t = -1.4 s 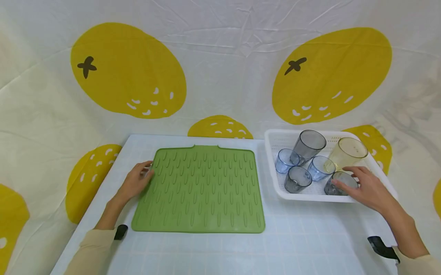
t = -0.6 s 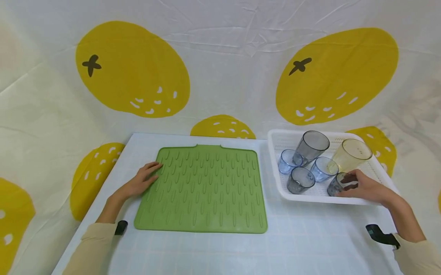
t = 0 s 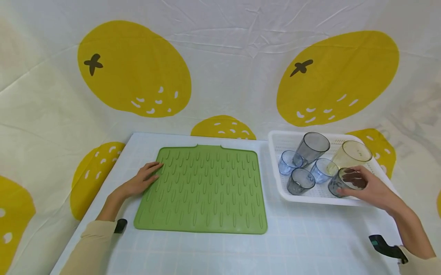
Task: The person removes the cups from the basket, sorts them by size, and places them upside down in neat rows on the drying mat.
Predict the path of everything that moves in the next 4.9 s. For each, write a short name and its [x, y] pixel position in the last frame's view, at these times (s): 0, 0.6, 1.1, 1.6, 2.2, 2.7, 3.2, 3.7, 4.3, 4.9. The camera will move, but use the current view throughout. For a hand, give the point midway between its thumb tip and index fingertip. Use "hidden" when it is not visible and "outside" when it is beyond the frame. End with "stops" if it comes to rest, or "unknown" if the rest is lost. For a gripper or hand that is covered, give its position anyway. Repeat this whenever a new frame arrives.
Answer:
small gray glass cup: [347, 182] [349, 174] [338, 166] [317, 158] [292, 152] [271, 149] [252, 148] [237, 149] [219, 153] [208, 156]
left hand: [157, 172] [157, 171] [158, 172] [158, 171] [157, 171] [157, 171] [161, 165] [173, 157] [195, 147] [206, 146]
right hand: [344, 182] [344, 171] [334, 163] [312, 156] [289, 149] [267, 146] [248, 145] [232, 146] [216, 150] [204, 156]

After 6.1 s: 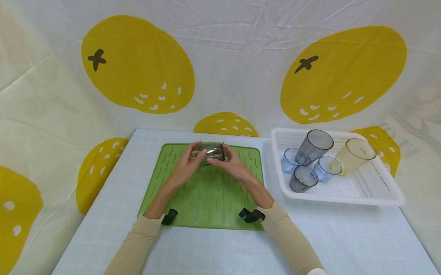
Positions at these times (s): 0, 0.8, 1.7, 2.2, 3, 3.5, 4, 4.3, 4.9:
small gray glass cup: [208, 153] [209, 145] [193, 139] [184, 143] [177, 151] [173, 154] stops
left hand: [203, 148] [185, 156] [162, 164] [160, 168] stops
right hand: [212, 152] [209, 139] [191, 134] [182, 139] [171, 149] [166, 151] [172, 153] [177, 156] [188, 160]

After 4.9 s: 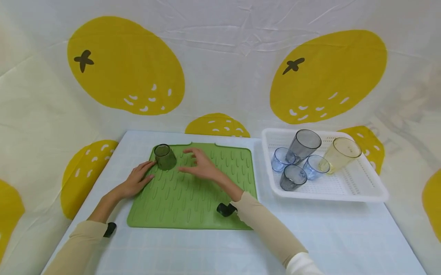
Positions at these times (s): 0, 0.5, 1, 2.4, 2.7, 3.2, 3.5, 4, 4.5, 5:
small gray glass cup: [293, 178] [293, 178] [293, 178] [293, 178] [293, 178] [293, 177] [292, 177] [294, 177] [299, 169] [298, 159]
left hand: [151, 170] [151, 170] [151, 170] [151, 171] [151, 171] [151, 171] [151, 171] [151, 170] [147, 162] [148, 153]
right hand: [179, 161] [193, 159] [215, 157] [285, 163] [289, 168] [290, 175] [289, 179] [291, 178] [294, 169] [292, 158]

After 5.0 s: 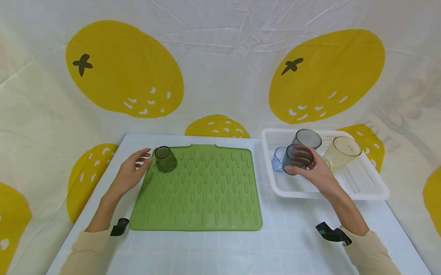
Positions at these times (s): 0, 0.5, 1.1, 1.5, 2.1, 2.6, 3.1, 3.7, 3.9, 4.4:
small gray glass cup: [298, 159] [286, 152] [265, 147] [250, 150] [230, 155] [222, 158] stops
left hand: [148, 155] [164, 151] [183, 148] [198, 150] [216, 152] [224, 156] [222, 156] [216, 156] [213, 158] [212, 160]
right hand: [292, 158] [282, 151] [260, 147] [244, 150] [225, 154] [221, 159] [217, 164] [220, 163] [222, 160] [224, 154]

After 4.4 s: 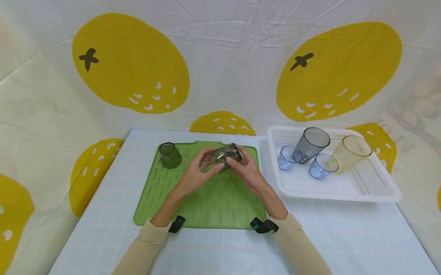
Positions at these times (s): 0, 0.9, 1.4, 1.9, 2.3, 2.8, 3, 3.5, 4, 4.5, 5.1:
small gray glass cup: [225, 157] [225, 153] [221, 149] [213, 149] [207, 149] [202, 151] [200, 151] [196, 152] [192, 153] stops
left hand: [218, 158] [210, 160] [189, 162] [170, 167] [158, 169] [152, 169] [153, 170] [154, 174] stops
right hand: [229, 152] [224, 149] [218, 145] [209, 145] [203, 145] [197, 147] [195, 147] [190, 149] [185, 151] [189, 153] [200, 158]

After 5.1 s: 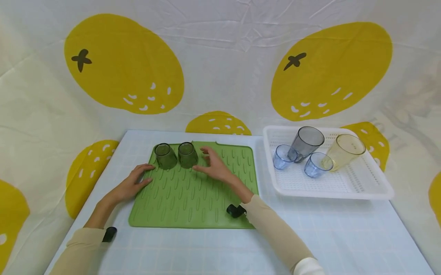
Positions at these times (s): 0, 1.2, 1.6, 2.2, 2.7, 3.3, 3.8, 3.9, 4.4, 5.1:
small blue glass cup: [283, 157] [283, 157] [283, 157] [283, 157] [281, 157] [281, 158] [284, 167] [285, 168] [285, 170] [284, 166]
right hand: [195, 158] [228, 145] [249, 140] [274, 143] [278, 151] [283, 157] [284, 167] [285, 169] [284, 175] [282, 170]

